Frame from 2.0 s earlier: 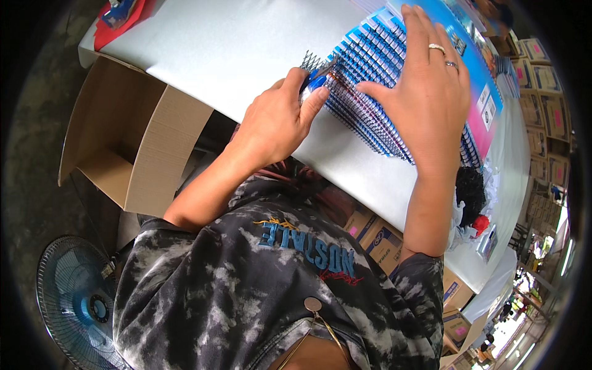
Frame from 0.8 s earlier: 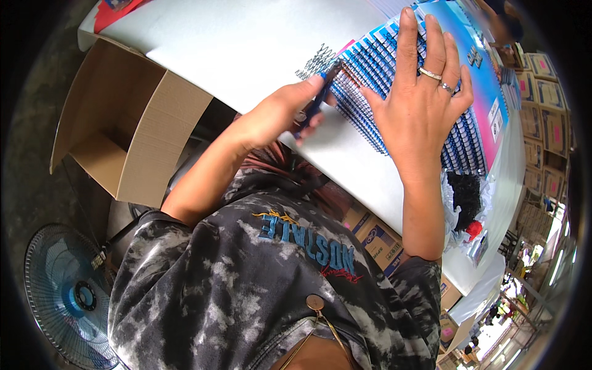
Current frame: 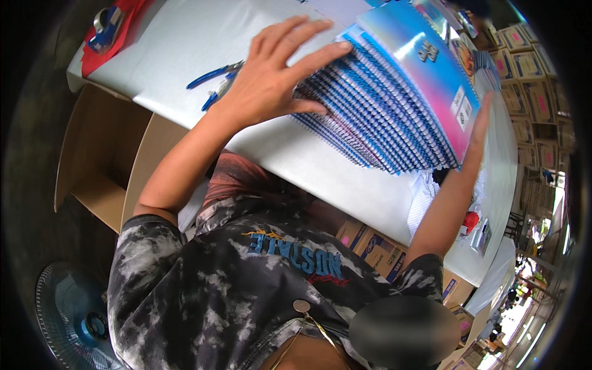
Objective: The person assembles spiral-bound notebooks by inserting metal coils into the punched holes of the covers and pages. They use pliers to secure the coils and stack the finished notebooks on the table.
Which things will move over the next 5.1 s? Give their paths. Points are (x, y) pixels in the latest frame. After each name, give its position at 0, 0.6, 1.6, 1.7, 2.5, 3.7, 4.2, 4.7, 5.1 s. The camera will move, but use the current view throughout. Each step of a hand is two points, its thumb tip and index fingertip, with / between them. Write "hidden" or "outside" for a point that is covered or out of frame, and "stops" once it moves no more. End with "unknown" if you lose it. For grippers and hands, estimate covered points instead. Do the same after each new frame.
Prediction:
stack of blue-backed, purple-fronted spiral notebooks: (402, 88) (406, 71) (412, 75) (412, 76) (421, 75) (442, 88) (437, 78) (436, 91) (444, 80)
left hand: (317, 106)/(341, 45) (324, 63)/(360, 12) (346, 38)/(352, 52) (356, 39)/(355, 51) (377, 85)/outside (404, 62)/(422, 65) (409, 45)/(424, 47) (429, 74)/(423, 81) (435, 42)/(428, 27)
right hand: (486, 91)/(462, 80) (463, 72)/(434, 58) (464, 80)/(440, 63) (464, 83)/(441, 65) (441, 110)/(438, 67) (455, 125)/(458, 120) (470, 121)/(474, 114) (437, 124)/(432, 140) (460, 134)/(453, 141)

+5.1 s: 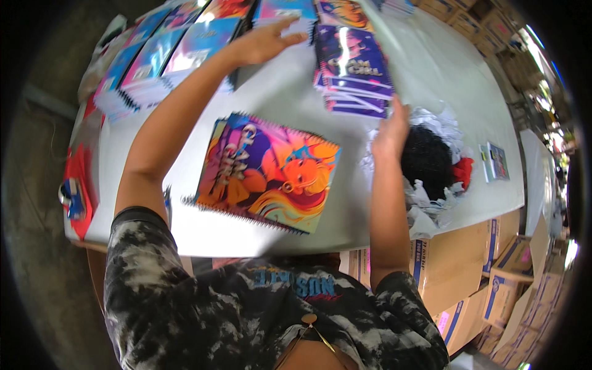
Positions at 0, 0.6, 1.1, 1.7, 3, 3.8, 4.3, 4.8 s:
blue-handled cutting pliers: (167, 202) (167, 202) (158, 206) (202, 235) (223, 228) (221, 225) (219, 218) (214, 218)
stack of orange and pink spiral notebooks: (267, 174) (257, 163) (240, 170) stops
left hand: (302, 38)/(293, 24) (193, 182)/(202, 184) (180, 188)/(162, 183) (190, 219)/(215, 211) (216, 210)/(243, 215) (212, 208)/(242, 211) (210, 201)/(241, 204) (205, 202)/(237, 205)
right hand: (396, 99)/(401, 105) (303, 203)/(331, 165) (279, 193)/(313, 164) (218, 189)/(214, 183) (214, 186)/(210, 184) (211, 185)/(208, 175) (210, 183)/(207, 168) (211, 180)/(210, 163)

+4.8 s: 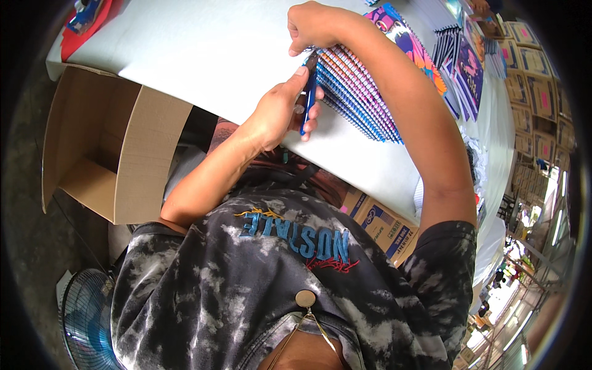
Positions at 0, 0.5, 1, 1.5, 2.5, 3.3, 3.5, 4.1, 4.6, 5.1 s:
blue-handled cutting pliers: (309, 91) (321, 93) (332, 87) (319, 85) (309, 67) (293, 91) (290, 89) (293, 75) (292, 79) (278, 96)
left hand: (303, 68)/(326, 96) (310, 65)/(330, 96) (318, 55)/(342, 87) (300, 52)/(337, 87) (303, 70)/(294, 76) (288, 63)/(310, 89) (284, 65)/(295, 89) (294, 77)/(280, 88) (289, 80)/(283, 101) (271, 71)/(290, 99)
right hand: (297, 54)/(306, 39) (290, 48)/(303, 35) (275, 43)/(301, 34) (480, 33)/(470, 27) (342, 74)/(361, 40) (335, 74)/(352, 37) (335, 76)/(352, 37) (334, 81)/(353, 36) (332, 84)/(352, 37) (321, 84)/(348, 37)

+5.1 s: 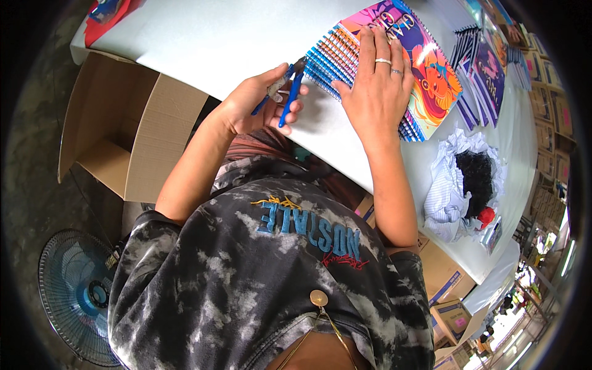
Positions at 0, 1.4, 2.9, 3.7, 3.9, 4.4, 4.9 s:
blue-handled cutting pliers: (287, 89) (281, 101) (222, 39) stops
stack of blue-backed, purple-fronted spiral notebooks: (482, 74) (482, 74) (482, 74) (482, 74) (482, 74) (470, 89) (458, 95)
stack of orange and pink spiral notebooks: (389, 68) (389, 68) (391, 74) (411, 34) (419, 35) (405, 46) (390, 54)
left hand: (287, 64)/(306, 94) (280, 73)/(289, 105) (324, 51)/(305, 37) (372, 1)/(390, 16) (375, 2)/(392, 19) (357, 10)/(368, 28) (335, 88)/(340, 68)
right hand: (339, 81)/(365, 32) (320, 83)/(330, 33) (423, 96)/(391, 91) (408, 61)/(411, 62) (421, 57)/(417, 57) (441, 85)/(427, 82) (388, 126)/(410, 106)

